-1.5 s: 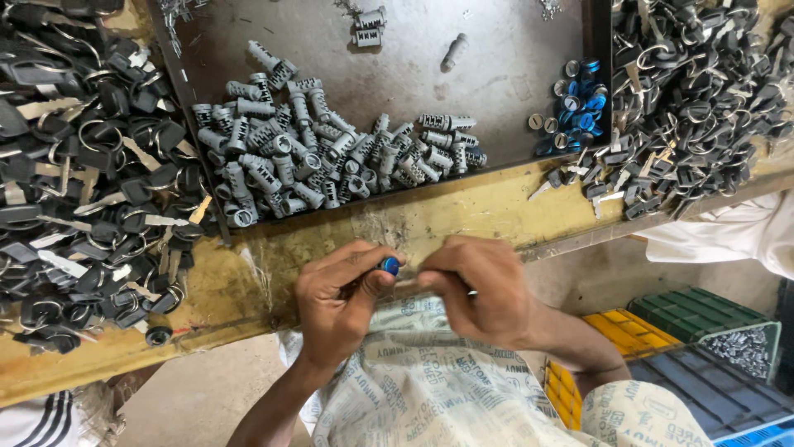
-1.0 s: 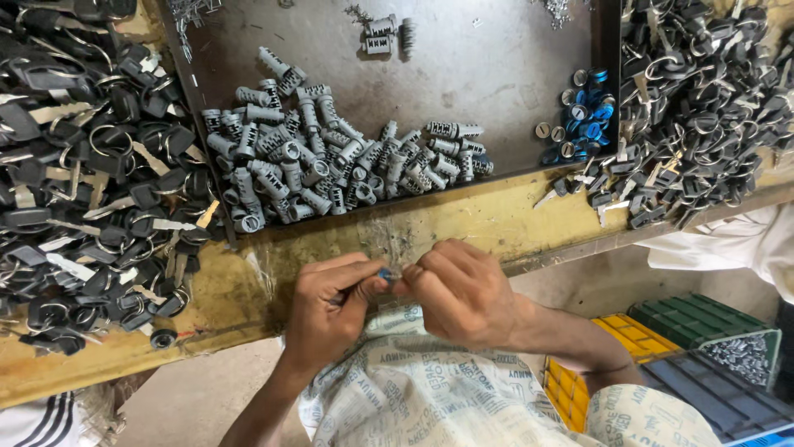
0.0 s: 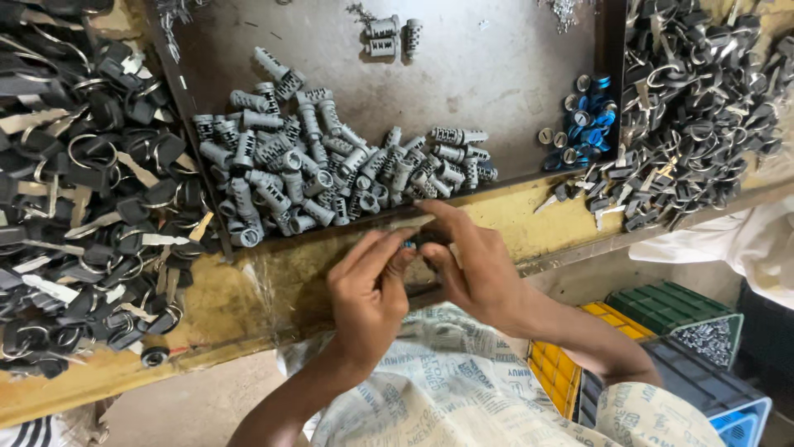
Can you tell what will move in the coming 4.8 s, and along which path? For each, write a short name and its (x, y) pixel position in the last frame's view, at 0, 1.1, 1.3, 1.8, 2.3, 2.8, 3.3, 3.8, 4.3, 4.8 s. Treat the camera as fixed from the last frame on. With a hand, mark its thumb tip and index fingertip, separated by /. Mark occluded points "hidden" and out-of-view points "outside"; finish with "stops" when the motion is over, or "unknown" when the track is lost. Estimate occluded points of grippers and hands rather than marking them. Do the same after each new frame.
left hand: (404, 250)/(409, 229) (400, 257)/(411, 241) (397, 255)/(408, 244) (401, 259)/(407, 240) (378, 247)/(375, 244) (374, 251)/(384, 254) (398, 262)/(394, 255) (396, 262)/(390, 253) (353, 260)/(363, 260) (364, 259)/(373, 259)
right hand: (427, 248)/(420, 217) outside (505, 26)/(496, 22) (416, 254)/(412, 247) (425, 121)/(419, 112) (425, 219)/(426, 223) (414, 254)/(419, 249) (406, 253)/(410, 247) (320, 51)/(306, 56) (282, 75)/(294, 72)

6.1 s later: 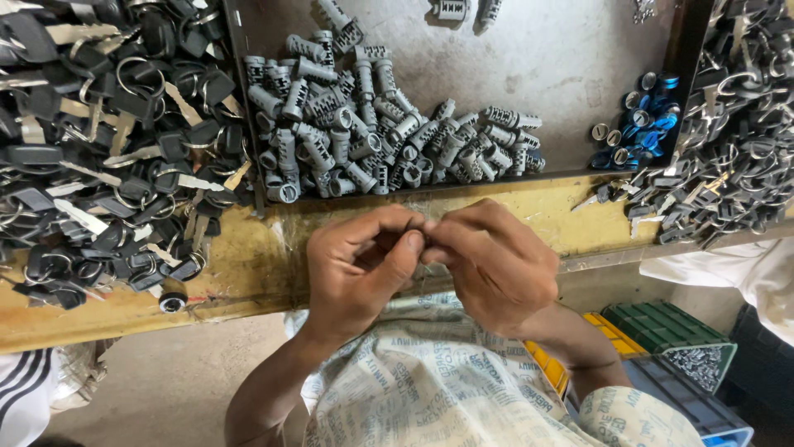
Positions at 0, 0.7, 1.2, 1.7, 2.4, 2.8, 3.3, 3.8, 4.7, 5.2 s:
grey slotted lock cylinder: (491, 10) (501, 8) (480, 217) (468, 244) (461, 257) (436, 243) (427, 237) (446, 242) (455, 251) (460, 255)
left hand: (414, 241)/(425, 236) (415, 232)/(426, 240) (435, 230)/(449, 244) (444, 245)/(448, 245) (462, 289)/(447, 251) (430, 242)/(430, 240) (427, 241)/(423, 233) (440, 243)/(440, 235) (458, 302)/(464, 285) (456, 258)/(455, 243)
right hand: (432, 240)/(442, 224) (511, 34)/(516, 4) (488, 211)/(490, 192) (465, 247)/(473, 223) (451, 264)/(465, 247) (642, 136)/(617, 134) (579, 114)/(580, 86) (571, 97)/(575, 95) (444, 308)/(463, 284) (628, 206)/(599, 182)

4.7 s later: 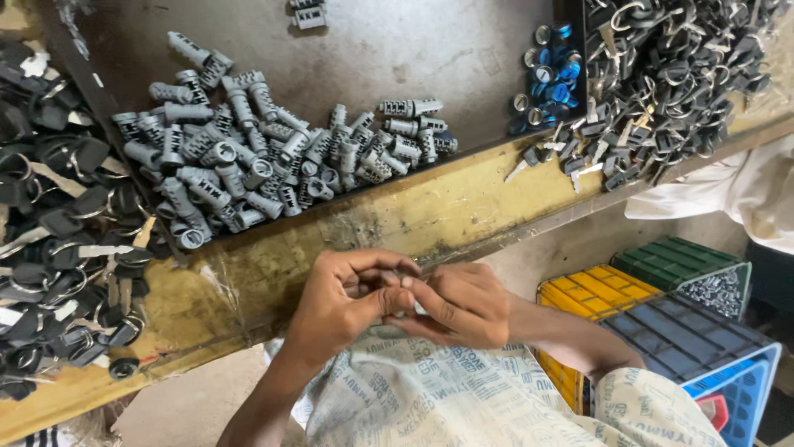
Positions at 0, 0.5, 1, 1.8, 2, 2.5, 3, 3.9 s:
grey slotted lock cylinder: (378, 250) (382, 253) (370, 258) (352, 263) (358, 267) (370, 242) (389, 256) (391, 230)
blue metal cap: hidden (388, 248) (375, 255) (356, 263) (361, 266) (373, 241) (393, 255) hidden
black-headed keys on a ring: (531, 155) (530, 153) (465, 238) (384, 256) (383, 252) (387, 241) (414, 256) (419, 235)
left hand: (414, 296)/(418, 278) (395, 255)/(395, 240) (377, 262)/(380, 238) (339, 266)/(352, 241) (349, 270)/(353, 240) (368, 238)/(363, 223) (388, 260)/(390, 238) (401, 245)/(415, 217)
right hand: (401, 306)/(408, 279) (562, 161)/(526, 144) (483, 230)/(466, 226) (396, 245)/(404, 238) (396, 237)/(403, 230) (396, 228)/(397, 217) (419, 242)/(431, 275) outside

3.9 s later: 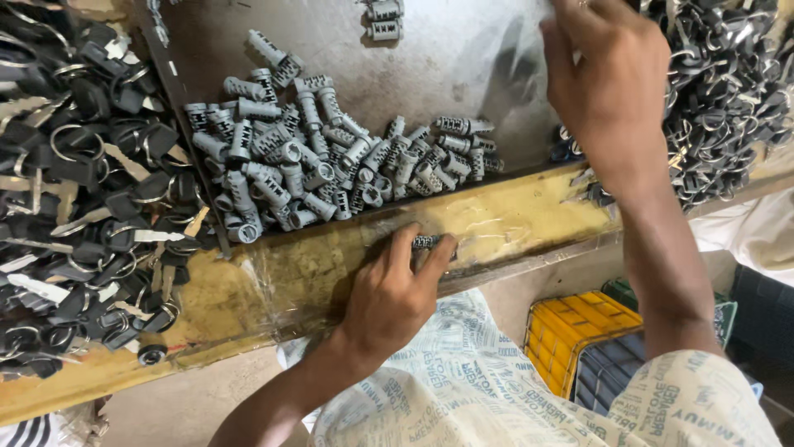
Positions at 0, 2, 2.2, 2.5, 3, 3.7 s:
left hand: (431, 257)/(450, 232) (379, 244)/(379, 243) (375, 244)/(377, 246) (378, 245)/(382, 252) (406, 229)/(409, 231) (409, 224)/(409, 224)

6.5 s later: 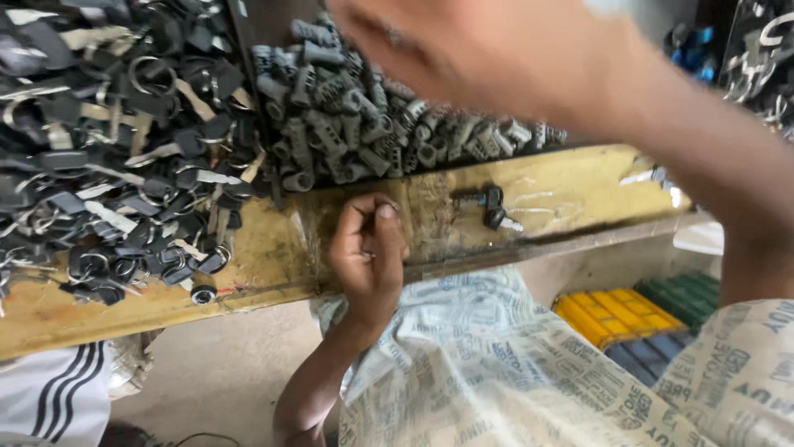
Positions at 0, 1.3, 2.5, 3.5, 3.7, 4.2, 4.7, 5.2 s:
grey slotted lock cylinder: hidden hidden hidden (485, 216) (485, 218) (475, 224) (450, 212) (445, 237)
left hand: (389, 210)/(395, 209) (430, 218)/(438, 208) (443, 249)/(449, 255) (458, 225)/(468, 230) (459, 224)/(468, 227) (456, 221)/(457, 223) (434, 202)/(435, 207) (462, 250)/(439, 224)
right hand: (392, 45)/(395, 40) (467, 227)/(443, 196) unknown

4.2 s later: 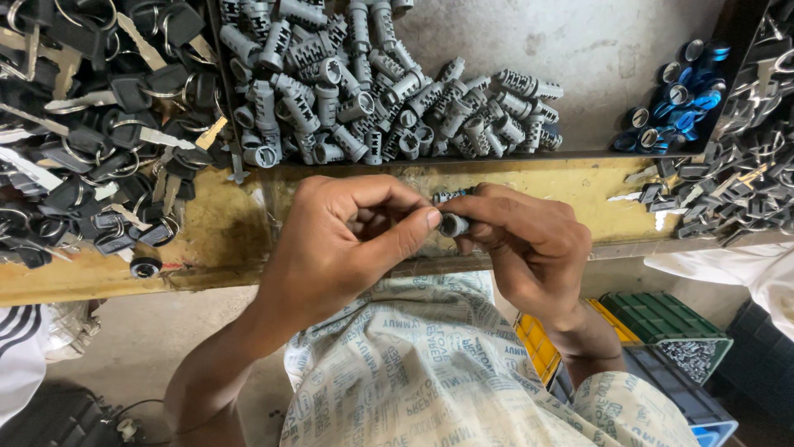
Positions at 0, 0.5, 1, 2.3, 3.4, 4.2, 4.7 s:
blue metal cap: (465, 199) (465, 199) (465, 199) (465, 199) (465, 199) (447, 201) (435, 202)
black-headed keys on a ring: (479, 208) (479, 208) (479, 208) (479, 208) (479, 208) (481, 222) (432, 221)
grey slotted lock cylinder: (454, 225) (429, 209) (419, 236) (395, 206) (457, 276) (408, 228) (398, 226)
blue metal cap: hidden hidden hidden (610, 39) (469, 278) (414, 230) (404, 226)
left hand: (433, 221)/(434, 222) (412, 197)/(413, 202) (435, 252)/(414, 221) (395, 208)/(390, 199) (484, 291)/(494, 286) (416, 236)/(423, 215) (408, 232)/(415, 210)
right hand: (502, 233)/(452, 204) (465, 220)/(431, 183) (448, 249)/(431, 200) (637, 61)/(643, 40) (457, 285)/(474, 285) (481, 239)/(485, 213) (438, 239)/(450, 232)

